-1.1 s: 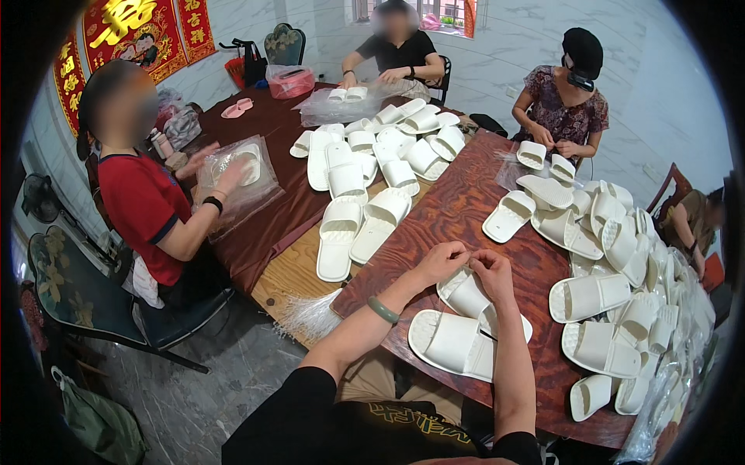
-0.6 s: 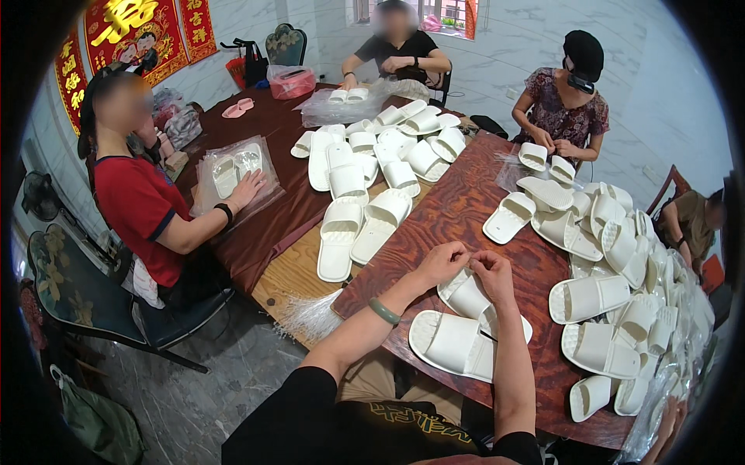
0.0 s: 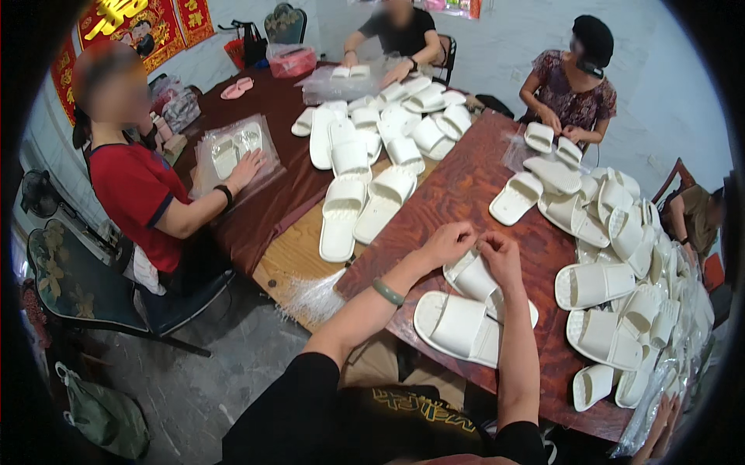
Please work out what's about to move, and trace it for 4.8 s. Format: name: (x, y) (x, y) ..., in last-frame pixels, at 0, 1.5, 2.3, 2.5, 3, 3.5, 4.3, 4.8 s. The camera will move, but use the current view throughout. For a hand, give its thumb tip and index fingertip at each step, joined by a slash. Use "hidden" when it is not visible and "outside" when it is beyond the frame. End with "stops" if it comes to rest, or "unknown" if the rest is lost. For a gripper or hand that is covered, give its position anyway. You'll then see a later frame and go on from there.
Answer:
white slide slipper: (461, 328) (467, 288) (401, 174) stops
white slide slipper: (481, 282) (487, 241) (422, 149) stops
white slide slipper: (604, 339) (604, 339) (604, 339) (604, 339) (582, 319) (510, 315) (461, 313) (461, 313)
white slide slipper: (595, 285) (595, 285) (595, 285) (595, 285) (586, 275) (512, 263) (478, 262) (478, 262)
thin clear plastic tie: hidden (371, 255) (397, 263) (407, 263) (409, 263) (411, 258) hidden hidden
left hand: (474, 237)/(469, 239) (387, 265)/(391, 271) (386, 261)/(388, 267) (384, 262)/(386, 268) (391, 265)/(393, 271) (402, 264)/(404, 265) (457, 325)/(459, 321) (476, 365)/(483, 359)
right hand: (480, 244)/(478, 243) (480, 263)/(480, 246) (500, 331)/(504, 312) (593, 336)/(614, 323) (583, 307)/(603, 277) (515, 284)/(513, 275) (471, 345)/(475, 310) (470, 371)/(478, 344)

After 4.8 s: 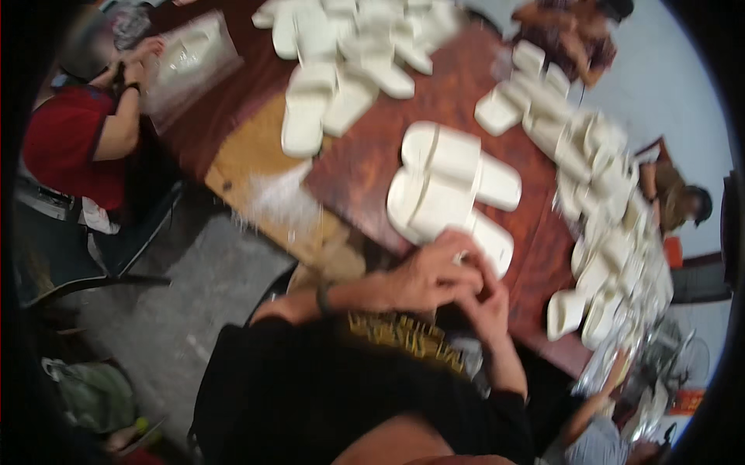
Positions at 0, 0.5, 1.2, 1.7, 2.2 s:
left hand: (466, 290)/(475, 284) (450, 301)/(456, 299) (404, 221)/(420, 203) (408, 214)/(415, 207) (403, 204)/(403, 203)
right hand: (455, 293)/(462, 263) (452, 318)/(446, 310) (449, 230)/(444, 221) stops

